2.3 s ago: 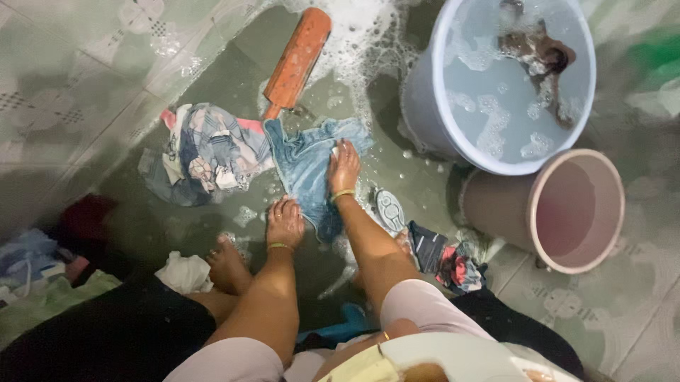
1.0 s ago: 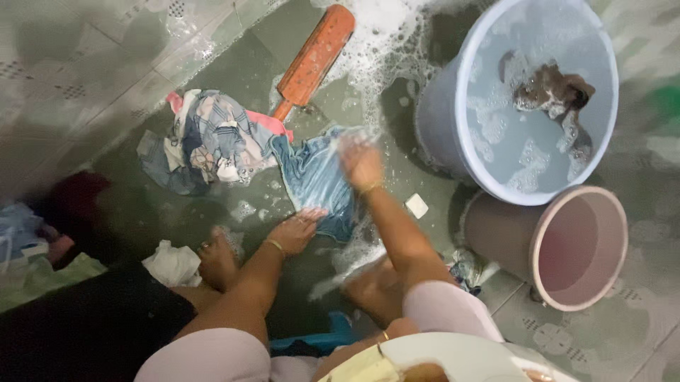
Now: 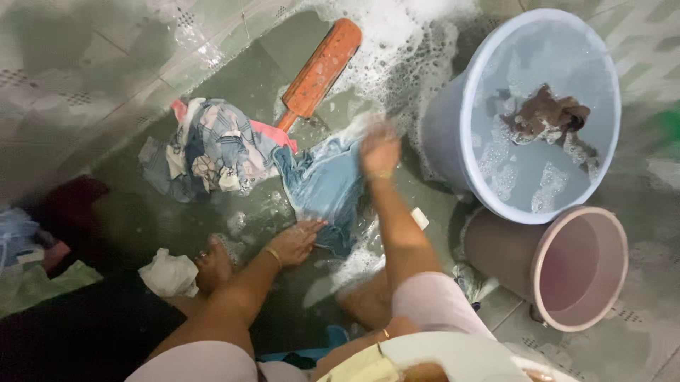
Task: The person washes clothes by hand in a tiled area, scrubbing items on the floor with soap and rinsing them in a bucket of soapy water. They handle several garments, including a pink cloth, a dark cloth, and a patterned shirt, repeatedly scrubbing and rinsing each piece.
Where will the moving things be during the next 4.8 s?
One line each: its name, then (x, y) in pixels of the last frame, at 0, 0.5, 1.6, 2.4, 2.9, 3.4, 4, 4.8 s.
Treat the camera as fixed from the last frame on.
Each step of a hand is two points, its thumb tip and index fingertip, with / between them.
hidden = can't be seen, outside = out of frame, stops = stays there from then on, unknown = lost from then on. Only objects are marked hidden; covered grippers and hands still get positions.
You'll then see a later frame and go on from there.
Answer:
blue underwear: (324, 189) (324, 208) (323, 159) (319, 170) (317, 168) (322, 165) (316, 173) (322, 164)
white soap bar: (420, 219) (420, 219) (400, 225) (327, 188) hidden hidden hidden hidden
oval scrub brush: (376, 133) hidden (375, 246) stops
left hand: (311, 242)/(317, 231) (311, 197)/(308, 187) (287, 193)/(292, 183) (297, 233)/(294, 212) (302, 232)/(300, 211) (301, 233)/(300, 211) (300, 230)/(299, 219) (300, 227)/(295, 215)
right hand: (368, 137)/(375, 130) (326, 195)/(348, 179) (391, 223)/(409, 213) (479, 148)/(482, 141) (358, 153)/(362, 140) (319, 176)/(320, 162) (338, 154)/(343, 141) (299, 193)/(297, 181)

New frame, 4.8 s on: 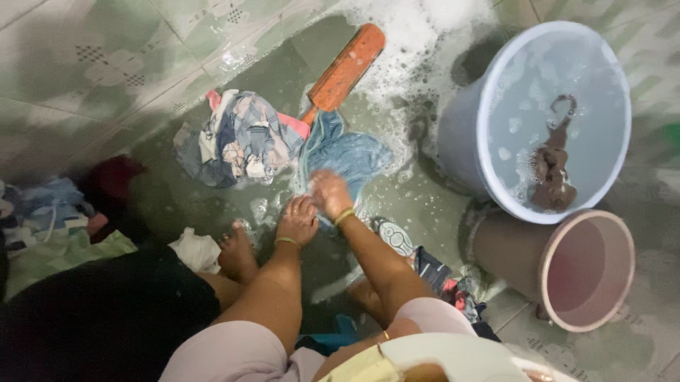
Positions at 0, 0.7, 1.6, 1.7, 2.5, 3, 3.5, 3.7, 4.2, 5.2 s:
blue underwear: (342, 159) (342, 162) (333, 172) (332, 174) (330, 182) (336, 173) (337, 160) (368, 178) (339, 211) (358, 220)
white soap bar: hidden (310, 192) (426, 189) stops
oval scrub brush: (394, 237) (394, 237) (378, 176) (387, 159) (349, 156) (398, 171) (387, 245) stops
left hand: (316, 219)/(313, 207) (316, 221)/(312, 206) (320, 234)/(327, 222) (316, 237)/(323, 226) (323, 231)/(328, 223) (323, 248)/(330, 220) (341, 205)/(335, 192) (369, 206)/(365, 188) (329, 233)/(331, 213) (367, 238)/(378, 234)
right hand: (319, 186)/(318, 175) (324, 194)/(320, 183) (360, 181)/(375, 159) (370, 154)/(389, 140) (332, 166)/(336, 147) (390, 168)/(408, 161) (355, 231)/(376, 221) (382, 236)/(369, 223) (387, 248)/(354, 239) (368, 253)/(384, 235)

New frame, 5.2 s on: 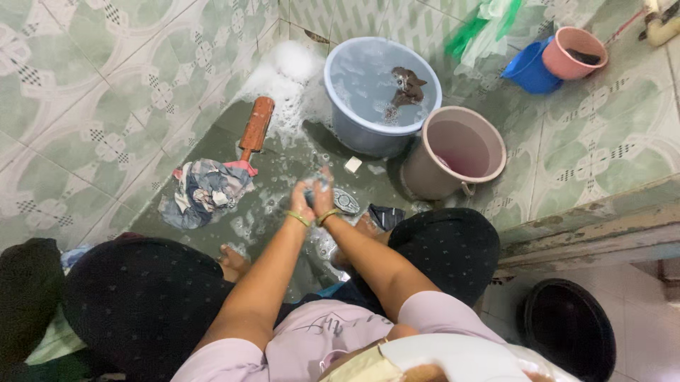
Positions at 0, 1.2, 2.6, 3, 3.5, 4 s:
blue underwear: (313, 193) (313, 181) (202, 175) stops
dark cloth with white stripes: (386, 216) (386, 216) (385, 215) (390, 215) (315, 179) (298, 182)
left hand: (306, 175)/(313, 172) (303, 179)/(307, 177) (369, 214)/(373, 208) (381, 212)/(381, 211) (309, 181)/(309, 172) (299, 182)/(286, 173)
right hand: (310, 180)/(315, 168) (317, 165)/(311, 176) (312, 212)/(315, 208) (313, 212)/(315, 209) (315, 184)/(311, 183) (302, 174)/(297, 177)

